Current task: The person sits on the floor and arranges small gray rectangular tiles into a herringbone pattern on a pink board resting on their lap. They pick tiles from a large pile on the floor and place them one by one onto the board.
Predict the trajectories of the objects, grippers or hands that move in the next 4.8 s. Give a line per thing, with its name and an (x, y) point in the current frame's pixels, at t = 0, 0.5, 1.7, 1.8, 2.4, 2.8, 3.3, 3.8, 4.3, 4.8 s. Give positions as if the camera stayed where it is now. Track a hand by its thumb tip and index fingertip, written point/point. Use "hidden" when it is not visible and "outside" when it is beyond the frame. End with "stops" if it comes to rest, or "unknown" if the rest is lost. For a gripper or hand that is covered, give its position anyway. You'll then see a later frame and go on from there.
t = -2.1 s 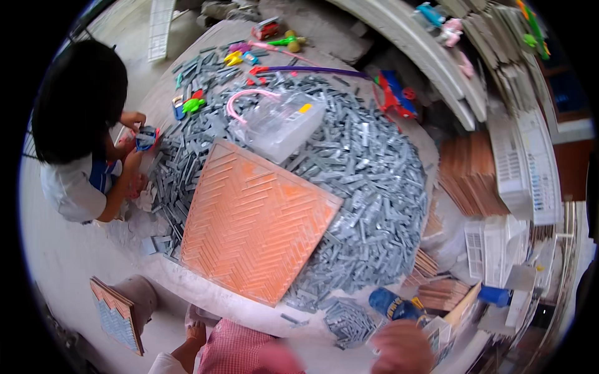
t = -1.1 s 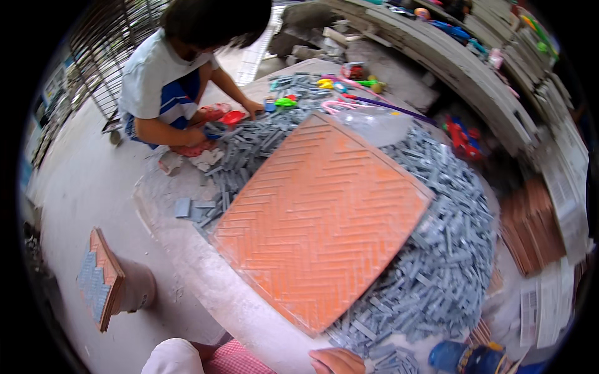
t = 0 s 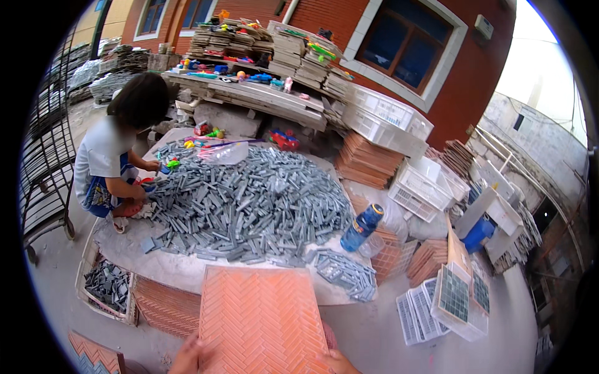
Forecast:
orange herringbone mold board: (260, 325) (278, 319) (295, 296) (293, 296) (284, 296) (285, 300) stops
bunch of gray rectangular tiles: (344, 273) (344, 273) (344, 273) (344, 273) (367, 283) (275, 307) (286, 306) (280, 304) stops
left hand: (199, 342)/(208, 333) (250, 338)/(247, 325) (339, 272)/(333, 266) (337, 272)/(332, 265) (301, 270)/(298, 267) (317, 276)/(316, 272) (352, 275)/(353, 271) (362, 287)/(362, 283) (351, 290)/(352, 286) (336, 285)/(339, 281)
right hand: (317, 347)/(309, 345) (339, 336)/(330, 337) (394, 264)/(401, 263) (393, 264)/(401, 263) (374, 261)/(380, 264) (374, 269)/(373, 262) (385, 264)/(384, 257) (390, 266)/(389, 261) (374, 262)/(376, 253) (363, 266)/(364, 258)

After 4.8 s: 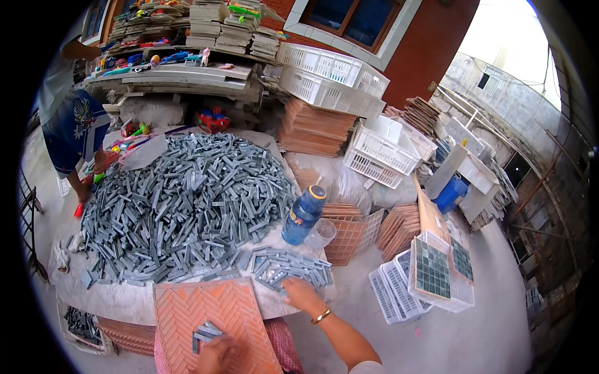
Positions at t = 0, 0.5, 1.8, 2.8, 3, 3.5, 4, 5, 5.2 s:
left hand: (231, 347)/(235, 341) (261, 298)/(267, 293) (252, 316)/(250, 312) (229, 338)/(229, 329) (238, 327)/(237, 316) (321, 275)/(325, 270) (326, 274)/(328, 271) (196, 334)/(197, 326) (201, 334)/(200, 329)
right hand: (284, 297)/(283, 285) (329, 269)/(333, 265) (332, 278)/(339, 271) (287, 306)/(288, 296) (309, 293)/(315, 283) (336, 283)/(342, 277) (349, 284)/(351, 281) (339, 260)/(342, 256) (329, 260)/(331, 253)

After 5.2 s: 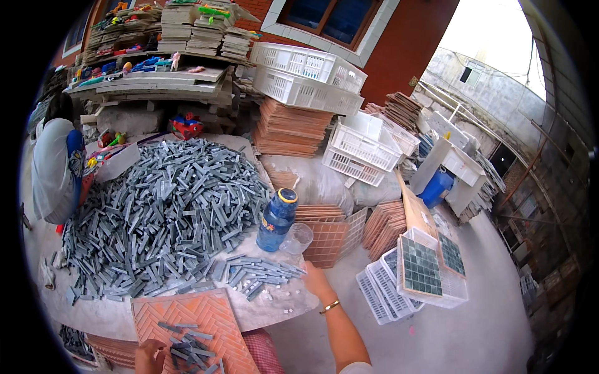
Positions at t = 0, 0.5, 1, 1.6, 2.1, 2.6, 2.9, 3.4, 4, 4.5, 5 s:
bunch of gray rectangular tiles: (191, 349) (191, 349) (191, 349) (191, 349) (193, 354) (178, 362) (178, 362) (178, 362) (178, 362) (178, 362) (185, 363)
left hand: (164, 352)/(163, 347) (168, 361)/(167, 356) (153, 364)/(151, 359) (174, 362)/(175, 355) (165, 354)/(163, 344) (155, 358)/(150, 350) (152, 358)/(146, 349) (147, 357)/(142, 348) (134, 355)/(133, 347) outside/(134, 362) outside/(150, 363)
right hand: (302, 276)/(304, 269) (289, 281)/(285, 264) (282, 285)/(286, 272) (299, 272)/(303, 263) (207, 352)/(204, 334) (267, 292)/(278, 282) (251, 293)/(253, 278) (240, 297)/(244, 282) (241, 288)/(246, 275) (237, 298)/(245, 287) (232, 291)/(231, 282)

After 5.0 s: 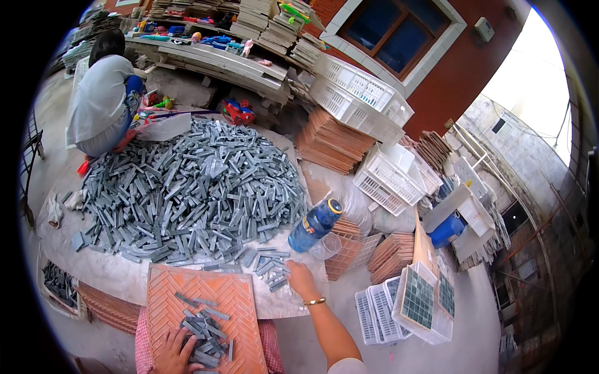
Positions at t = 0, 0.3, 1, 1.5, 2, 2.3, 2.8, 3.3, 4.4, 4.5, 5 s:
left hand: (198, 364)/(193, 335) (181, 366)/(173, 339) (194, 366)/(176, 339) (184, 342)/(175, 325) (173, 345)/(165, 330) (168, 346)/(161, 331) (166, 343)/(161, 330) (162, 343)/(155, 327) (163, 344)/(155, 330) (161, 344)/(153, 330) (155, 339)/(147, 323)
right hand: (286, 274)/(287, 266) (295, 268)/(297, 261) (234, 312)/(233, 304) (283, 295)/(280, 287) (264, 289)/(265, 280) (261, 293)/(262, 285) (229, 313)/(235, 302) (245, 303)/(250, 295) (257, 278)/(250, 270) (256, 278)/(250, 269) (221, 292)/(213, 276)

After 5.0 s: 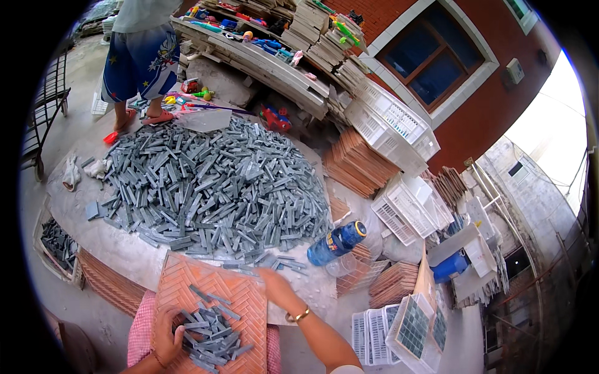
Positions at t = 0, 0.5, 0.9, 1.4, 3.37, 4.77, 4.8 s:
orange herringbone mold board: (211, 319) (211, 319) (211, 319) (211, 319) (211, 319) (216, 332) (217, 329)
left hand: (181, 330)/(176, 312) (181, 329)/(179, 312) (181, 327)/(181, 311) (192, 329)/(189, 313) (205, 366)/(212, 346) (205, 371)/(187, 347) (206, 370)/(189, 346)
right hand: (256, 290)/(250, 273) (271, 271)/(268, 260) (295, 269)/(296, 254) (295, 265)/(295, 249) (212, 360)/(209, 337) (310, 315)/(321, 302) (311, 308)/(322, 296)

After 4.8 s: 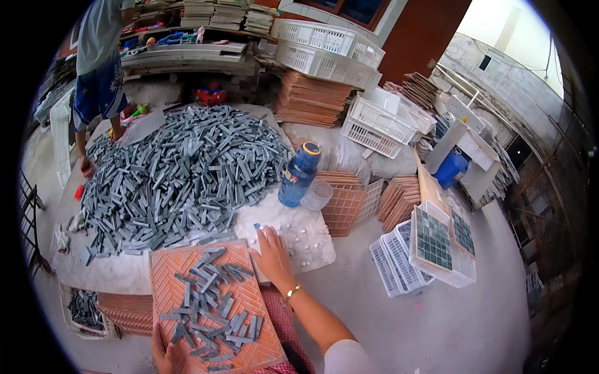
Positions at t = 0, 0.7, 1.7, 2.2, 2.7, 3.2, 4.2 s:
bunch of gray rectangular tiles: (211, 310) (211, 310) (211, 310) (208, 316) (205, 304) (198, 313) (198, 313)
small white tile chips: (290, 239) (304, 237) (293, 252) stops
left hand: (171, 342)/(158, 324) (158, 332)/(148, 316) (141, 338)/(134, 326) (178, 351)/(173, 330) (170, 294)/(168, 273) (196, 358)/(195, 345) (166, 371)/(163, 366)
right hand: (253, 251)/(259, 233) (261, 246)/(265, 239) (215, 333)/(215, 326) (205, 340)/(202, 327) (197, 287)/(190, 275) (217, 344)/(218, 334) (194, 357)/(189, 347)

